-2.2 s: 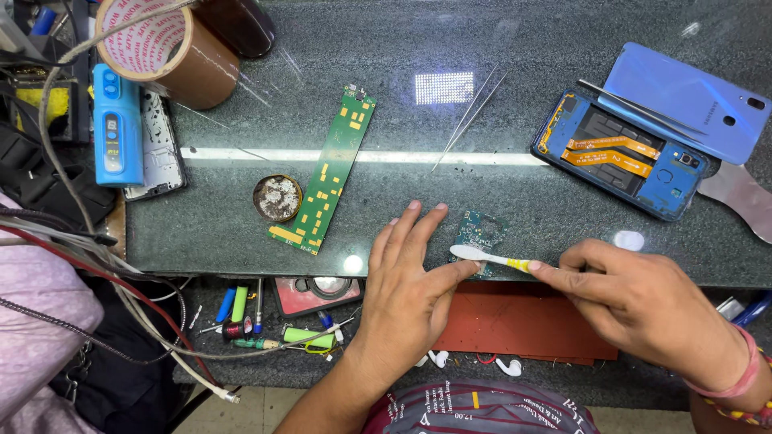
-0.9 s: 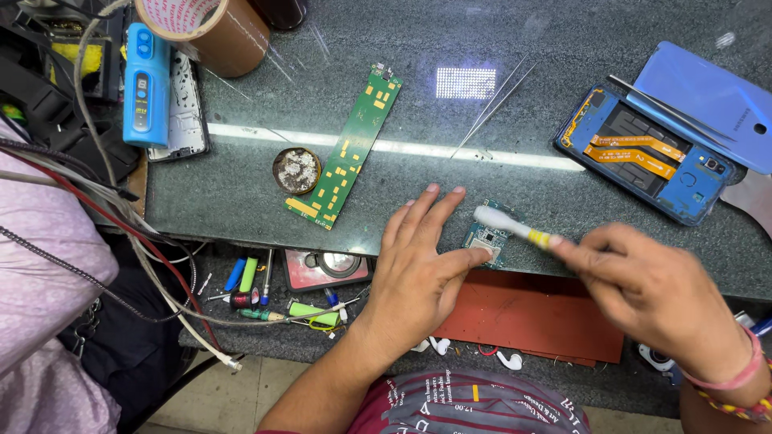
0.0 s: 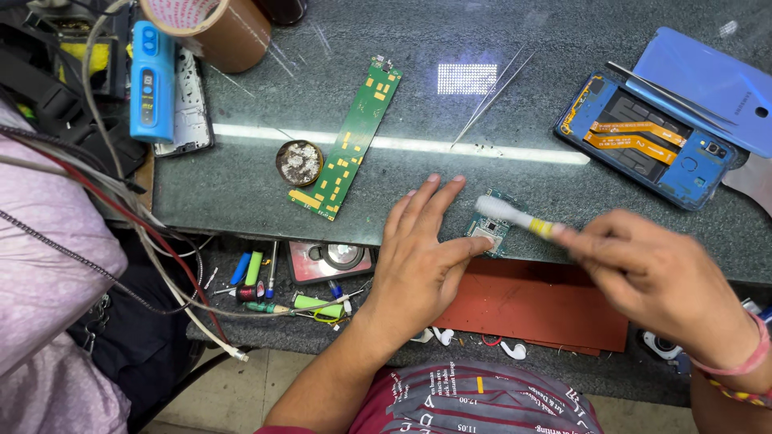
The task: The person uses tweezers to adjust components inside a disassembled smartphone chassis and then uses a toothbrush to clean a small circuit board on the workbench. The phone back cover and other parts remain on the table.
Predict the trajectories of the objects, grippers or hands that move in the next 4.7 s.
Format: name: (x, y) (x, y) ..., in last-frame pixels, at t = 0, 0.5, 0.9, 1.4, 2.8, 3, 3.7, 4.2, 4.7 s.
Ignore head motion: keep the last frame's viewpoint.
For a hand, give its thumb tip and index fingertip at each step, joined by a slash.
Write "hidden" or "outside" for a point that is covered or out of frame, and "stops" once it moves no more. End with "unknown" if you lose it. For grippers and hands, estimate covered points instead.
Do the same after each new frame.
white and yellow toothbrush: (539, 227) (530, 248) (555, 226) (598, 269) (558, 271) (588, 251) (520, 257) (524, 264) (534, 267)
small blue-green circuit board: (491, 225) (491, 225) (491, 225) (497, 233) (491, 211) (487, 208) (490, 214) (497, 220) (497, 220)
left hand: (469, 252)/(488, 242) (471, 254)/(486, 243) (471, 254)/(487, 241) (479, 252)/(476, 242) (471, 238)/(469, 215) (469, 227)/(460, 202) (483, 258)/(473, 232) stops
right hand: (576, 268)/(550, 241) (578, 270)/(550, 244) (588, 266)/(564, 239) (597, 309)/(607, 276) (577, 289)/(573, 268) (610, 281)/(606, 258) (547, 305)/(526, 266) (560, 316)/(540, 276) (558, 318)/(540, 269)

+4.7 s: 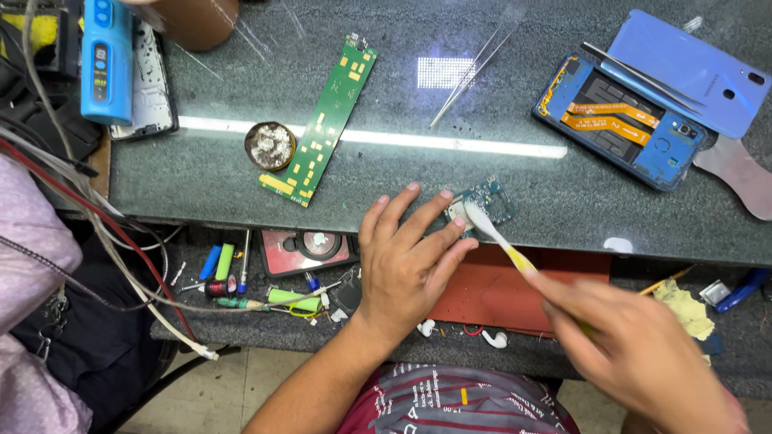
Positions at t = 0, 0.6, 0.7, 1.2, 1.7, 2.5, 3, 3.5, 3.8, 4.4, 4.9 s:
white and yellow toothbrush: (516, 257) (499, 242) (519, 263) (509, 249) (506, 243) (514, 282) (511, 283) (535, 276) stops
red phone in black-edged case: (312, 250) (312, 250) (312, 250) (312, 250) (312, 250) (312, 250) (312, 250) (312, 250) (318, 252) (325, 283) (330, 289)
white charging cable: (142, 293) (142, 293) (142, 293) (142, 293) (142, 293) (142, 293) (142, 293) (129, 288) (130, 284) (108, 299) (120, 279)
left hand: (469, 248)/(460, 223) (467, 250)/(458, 226) (468, 250)/(457, 226) (466, 251)/(456, 227) (465, 249)/(455, 227) (417, 295)/(420, 276) (440, 358)/(446, 345) (204, 358)/(216, 342) (220, 375)/(232, 351) (272, 316)/(266, 302) (272, 317)/(271, 305)
right hand: (541, 308)/(522, 259) (536, 297)/(526, 261) (552, 316)/(529, 273) (540, 301)/(527, 262) (532, 295)/(522, 260) (555, 303)/(544, 282) (527, 301)/(525, 276) (446, 335)/(431, 306) (344, 302)/(313, 274) (329, 321)/(300, 263) (329, 330)/(308, 285)

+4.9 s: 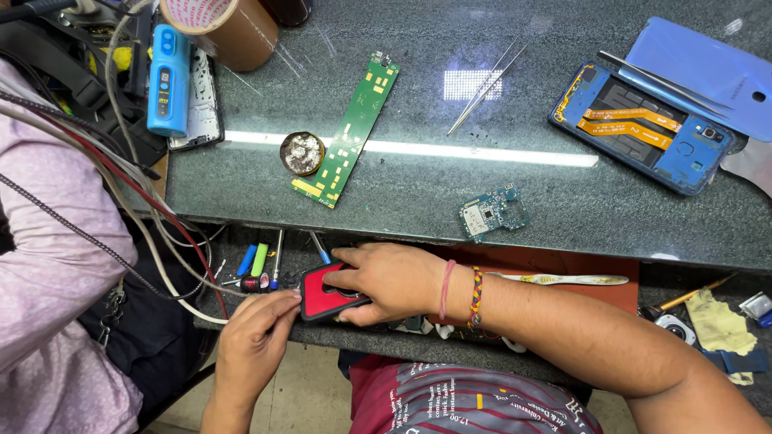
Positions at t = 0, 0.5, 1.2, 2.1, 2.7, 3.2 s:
red phone in black-edged case: (350, 286) (352, 287) (352, 287) (351, 286) (378, 293) (439, 296)
white charging cable: (162, 271) (147, 275) (171, 269) (175, 272) (182, 273) (184, 268)
left hand: (295, 310)/(294, 297) (299, 317)/(295, 309) (298, 316)/(295, 305) (295, 314)/(294, 299) (320, 327)/(320, 312) (364, 329)/(363, 314)
right hand: (347, 323)/(329, 280) (354, 324)/(329, 282) (353, 324)/(328, 284) (352, 325)/(327, 286) (394, 334)/(362, 292) (440, 347)/(418, 296)

